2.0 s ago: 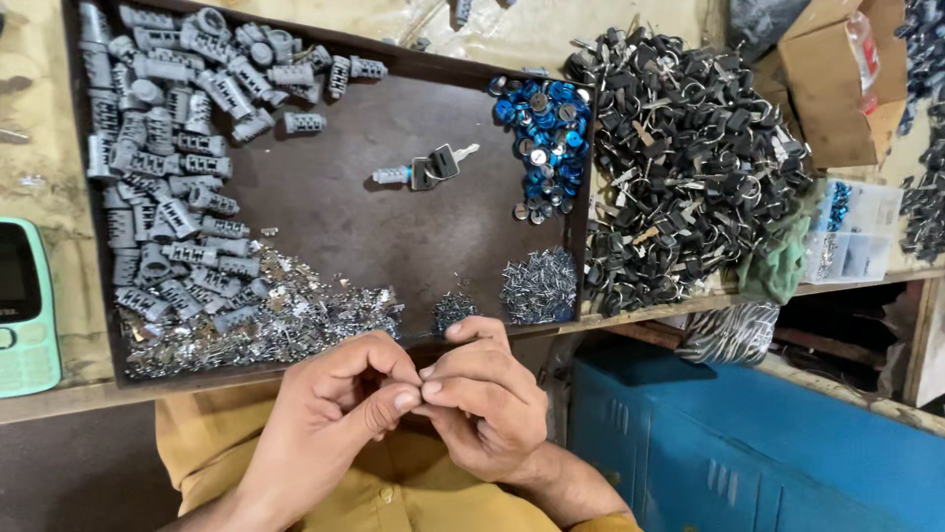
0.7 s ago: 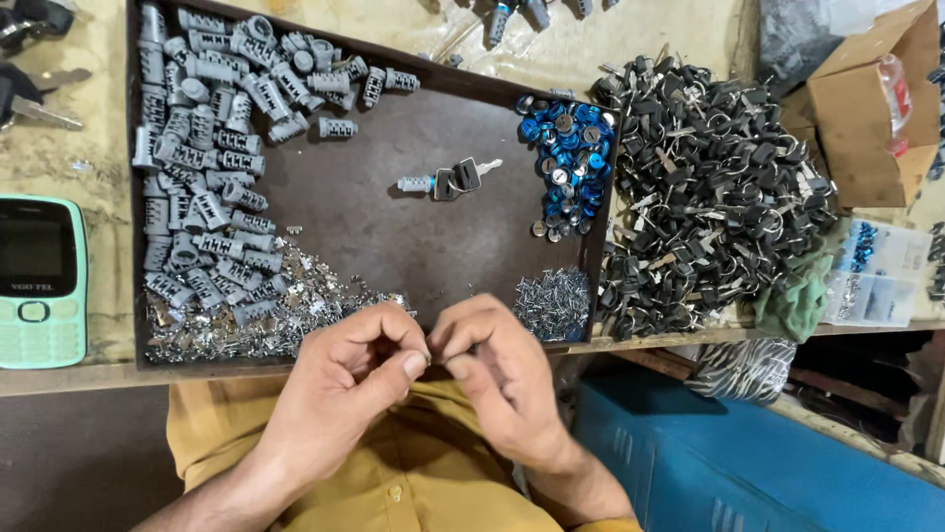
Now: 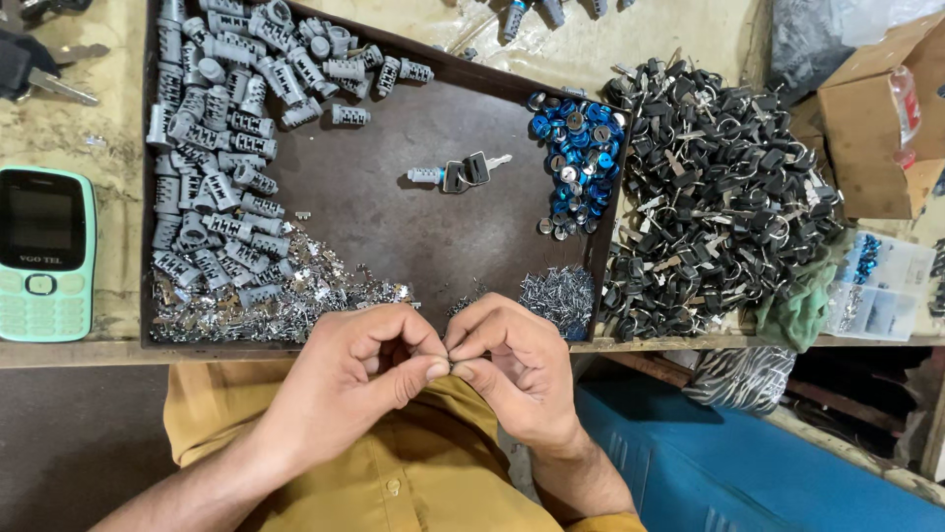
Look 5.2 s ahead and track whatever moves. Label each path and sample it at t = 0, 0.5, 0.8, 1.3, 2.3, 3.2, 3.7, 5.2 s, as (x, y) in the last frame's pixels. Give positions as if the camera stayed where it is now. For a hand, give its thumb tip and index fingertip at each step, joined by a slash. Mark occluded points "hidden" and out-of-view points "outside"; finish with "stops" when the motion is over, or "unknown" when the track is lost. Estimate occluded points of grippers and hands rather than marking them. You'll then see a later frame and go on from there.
tiny metal lock shutter: (447, 362) (440, 351) (435, 353) (439, 363) (440, 356) (437, 355) (435, 352) (350, 339)
tiny metal spring: hidden hidden (574, 301) (581, 298) (444, 363) hidden hidden hidden
left hand: (439, 365)/(428, 369) (434, 353)/(430, 358) (430, 358)/(426, 363) (435, 369)/(425, 372) (425, 352)/(431, 358) (432, 356)/(428, 361) (427, 352)/(425, 354) (340, 340)/(337, 351)
right hand: (456, 366)/(457, 357) (565, 317)/(569, 303) (582, 314)/(585, 295) (588, 307)/(587, 293) (443, 367)/(461, 361) (532, 320)/(549, 305) (570, 344)/(549, 337) (398, 251)/(376, 209)

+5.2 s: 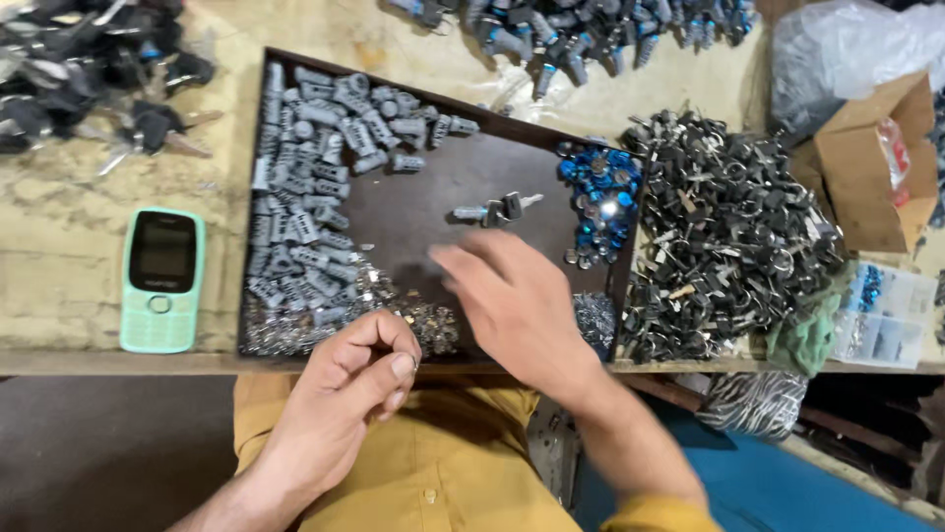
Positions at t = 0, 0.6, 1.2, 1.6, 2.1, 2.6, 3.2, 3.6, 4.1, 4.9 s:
grey slotted lock cylinder: hidden (399, 275) (449, 358) (462, 373) (465, 375) (469, 374) (454, 361) (478, 368) (470, 365) (402, 330)
small blue lock cap: hidden hidden hidden hidden hidden hidden hidden (494, 356) (477, 366) (408, 328)
tiny metal lock shutter: (415, 359) (369, 340) (437, 356) (453, 370) hidden hidden hidden hidden hidden hidden
left hand: (407, 360)/(404, 369) (365, 342)/(361, 353) (431, 359)/(422, 365) (447, 381)/(429, 378) (456, 380)/(435, 377) (464, 375)/(443, 376) (450, 366)/(448, 358) (477, 378)/(471, 367) (466, 369)/(460, 359) (400, 342)/(403, 319)
right hand: (456, 285)/(443, 251) (414, 273)/(407, 262) (449, 357)/(461, 339) (468, 366)/(475, 354) (477, 364)/(482, 358) (479, 369)/(487, 361) (535, 309)/(549, 285) (502, 356)/(505, 334) (481, 380)/(478, 352) (509, 225)/(512, 200)

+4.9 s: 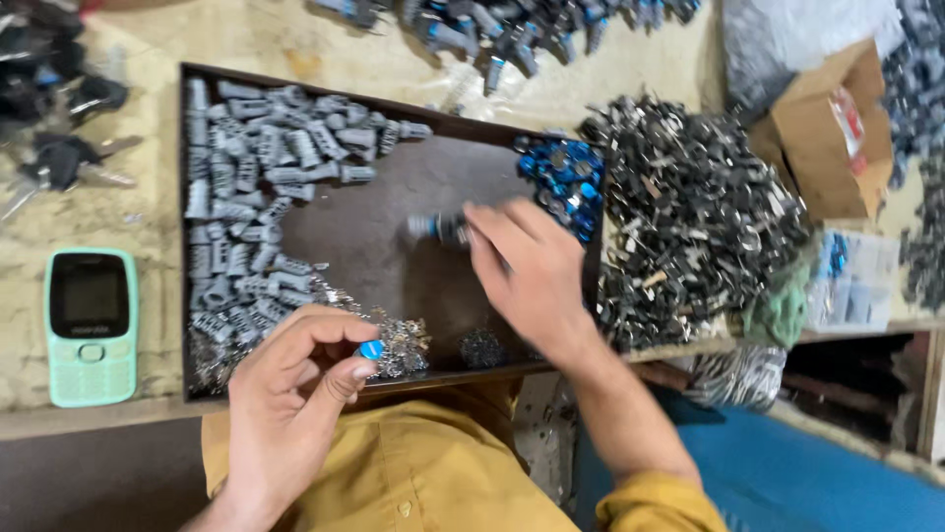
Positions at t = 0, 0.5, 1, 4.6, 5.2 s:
black-headed keys on a ring with a lock cylinder: (450, 229) (423, 390) (450, 400) hidden hidden
grey slotted lock cylinder: (366, 352) (396, 368) hidden hidden hidden
small blue lock cap: (372, 349) (403, 369) hidden hidden hidden
handful of grey lock cylinders: hidden hidden hidden outside (249, 145)
left hand: (365, 364)/(366, 340) (399, 372)/(404, 349) (410, 442)/(436, 393) (258, 336)/(240, 322) (274, 332)/(262, 327)
right hand: (470, 229)/(469, 203) (444, 385)/(437, 368) (454, 414)/(465, 373) outside (258, 206)/(188, 161)

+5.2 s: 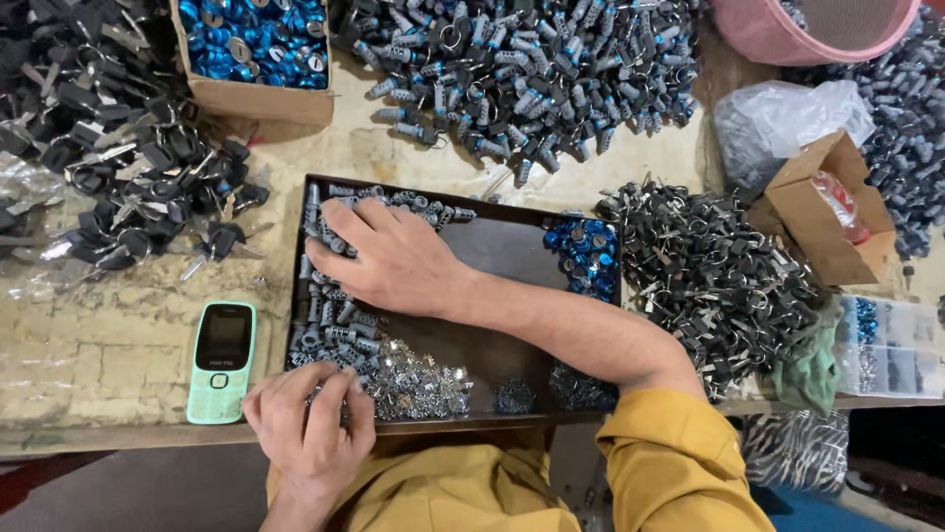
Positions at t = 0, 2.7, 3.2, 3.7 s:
left hand: (352, 377)/(347, 370) (282, 424)/(196, 385) (295, 408)/(218, 373) (220, 451)/(115, 424)

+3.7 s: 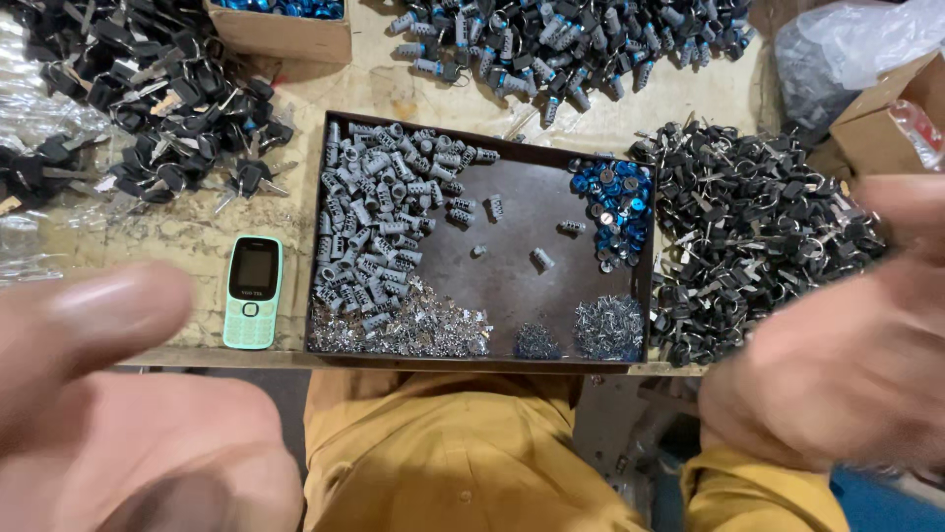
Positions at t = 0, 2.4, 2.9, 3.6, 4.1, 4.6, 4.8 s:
handful of grey lock cylinders: hidden outside outside (389, 166) (375, 168) (382, 183) (382, 183)
left hand: (203, 306)/(102, 263) (16, 261)/(3, 227) (316, 293)/(306, 275) (320, 318)/(318, 308) stops
right hand: (746, 359)/(888, 292) outside outside (373, 208)/(363, 161) (377, 249)/(348, 188) (403, 233)/(399, 206) (422, 225)/(425, 209)

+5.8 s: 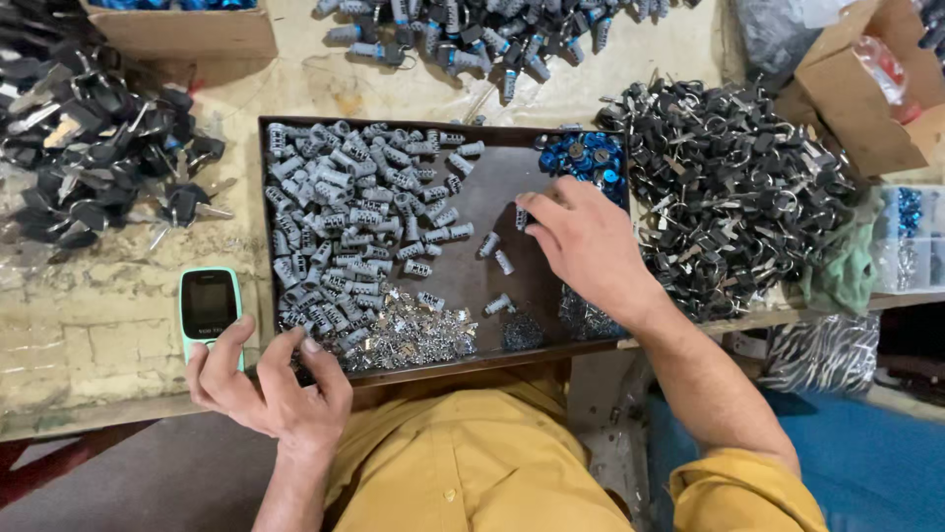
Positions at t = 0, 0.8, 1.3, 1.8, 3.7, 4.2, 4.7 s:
grey slotted lock cylinder: (498, 304) (498, 304) (457, 269) hidden hidden hidden hidden
left hand: (300, 340)/(295, 337) (301, 342)/(299, 340) (301, 342)/(300, 339) (302, 343)/(300, 343) (313, 332)/(309, 321) (318, 339)/(309, 327) (301, 336)/(295, 324)
right hand: (527, 230)/(517, 196) (473, 276)/(475, 252) (467, 277)/(470, 262) (525, 308)/(518, 295) unknown

